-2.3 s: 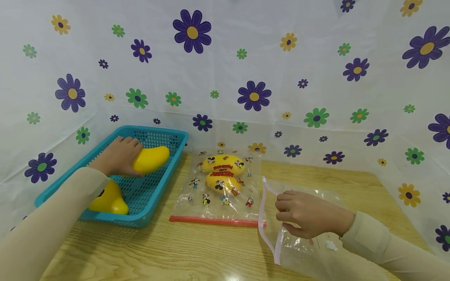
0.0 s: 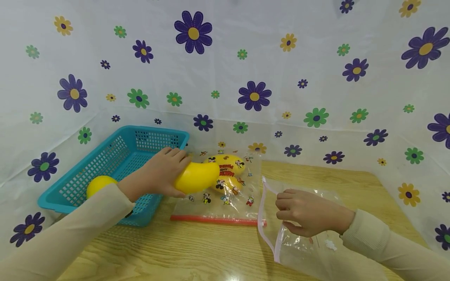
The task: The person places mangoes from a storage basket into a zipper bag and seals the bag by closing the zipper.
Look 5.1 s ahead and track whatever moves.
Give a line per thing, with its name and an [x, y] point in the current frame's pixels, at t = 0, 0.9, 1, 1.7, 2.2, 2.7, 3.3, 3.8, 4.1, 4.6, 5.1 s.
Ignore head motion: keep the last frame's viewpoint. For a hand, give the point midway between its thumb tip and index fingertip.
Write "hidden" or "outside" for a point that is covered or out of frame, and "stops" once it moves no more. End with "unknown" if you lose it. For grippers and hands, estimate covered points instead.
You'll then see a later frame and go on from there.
yellow mango: [195, 178] [228, 201] [232, 203] [245, 207] [255, 210] [258, 213] [264, 215] [266, 216] [268, 214] [272, 211] [275, 215]
left hand: [184, 177] [214, 198] [217, 199] [230, 202] [238, 205] [241, 208] [248, 211] [254, 212] [255, 209] [260, 208] [264, 213]

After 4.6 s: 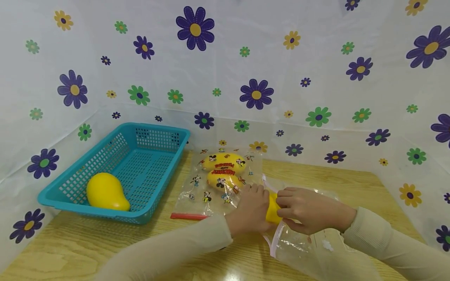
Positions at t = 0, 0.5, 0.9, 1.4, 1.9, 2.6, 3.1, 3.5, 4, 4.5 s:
yellow mango: [274, 211] [276, 215] [271, 217] [278, 224] [286, 226] [283, 225] [290, 229] stops
left hand: [261, 207] [264, 212] [254, 213] [257, 220] [264, 221] [259, 216] [258, 210] [240, 204] [211, 190] [178, 174]

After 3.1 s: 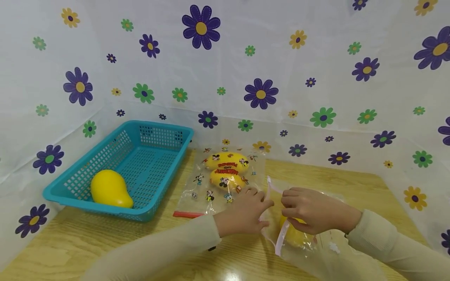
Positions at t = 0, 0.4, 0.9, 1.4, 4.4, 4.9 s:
yellow mango: [110, 190] [110, 190] [110, 190] [110, 190] [127, 185] [145, 169]
left hand: [261, 210] [243, 204] [214, 189] [182, 172] [124, 182] [141, 172]

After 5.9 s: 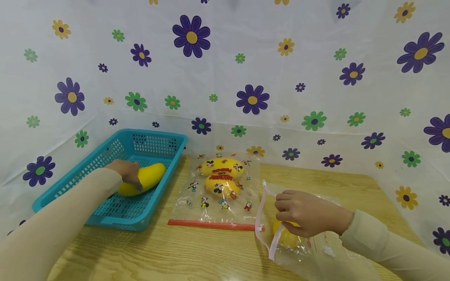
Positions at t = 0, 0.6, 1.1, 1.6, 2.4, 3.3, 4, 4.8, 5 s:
yellow mango: [287, 234] [287, 234] [287, 234] [287, 234] [287, 234] [287, 234] [287, 234] [305, 237] [308, 238]
yellow mango: [143, 179] [145, 179] [145, 178] [144, 173] [147, 152] [218, 191] [250, 223] [266, 225] [268, 227]
left hand: [138, 178] [141, 180] [141, 180] [140, 175] [140, 157] [201, 189] [233, 213] [249, 216] [250, 217]

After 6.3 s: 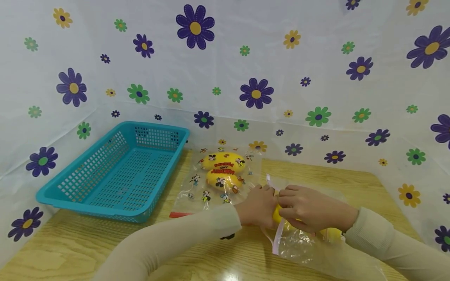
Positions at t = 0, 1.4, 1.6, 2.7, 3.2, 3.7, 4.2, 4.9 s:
yellow mango: [331, 233] hidden [319, 195] [329, 200] [332, 207] [334, 211] [332, 212] [323, 205]
yellow mango: [283, 216] [287, 220] [289, 218] [290, 216] [296, 211] [301, 209] [299, 210] [294, 209]
left hand: [268, 210] [274, 215] [275, 213] [255, 179] [258, 180] [257, 177] [254, 176] [245, 181]
right hand: [274, 212] [288, 220] [290, 222] [287, 223] [281, 229] [276, 241] [263, 248] [267, 225]

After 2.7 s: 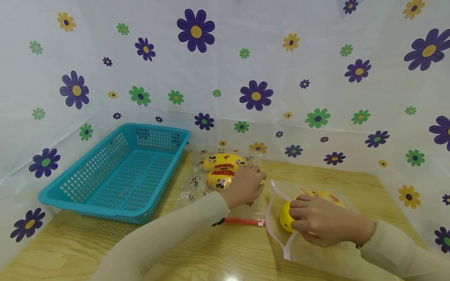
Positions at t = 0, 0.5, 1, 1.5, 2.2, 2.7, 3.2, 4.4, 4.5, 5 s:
yellow mango: [328, 201] [331, 207] [333, 211] [331, 213] [323, 206] [320, 205] [307, 188] [302, 190] stops
yellow mango: [290, 216] [295, 212] [301, 209] [298, 211] [294, 210] [293, 207] [292, 201] stops
clear zipper bag with pink seal: [318, 229] [318, 227] [318, 226] [317, 225] [311, 224] [310, 223] [304, 216] stops
left hand: [255, 180] [258, 181] [257, 178] [254, 177] [245, 182] [243, 185] [243, 208] [245, 203] [244, 201] [246, 192]
right hand: [287, 224] [281, 229] [275, 242] [263, 248] [267, 225] [270, 236] [278, 236] [269, 212] [268, 211] [263, 219]

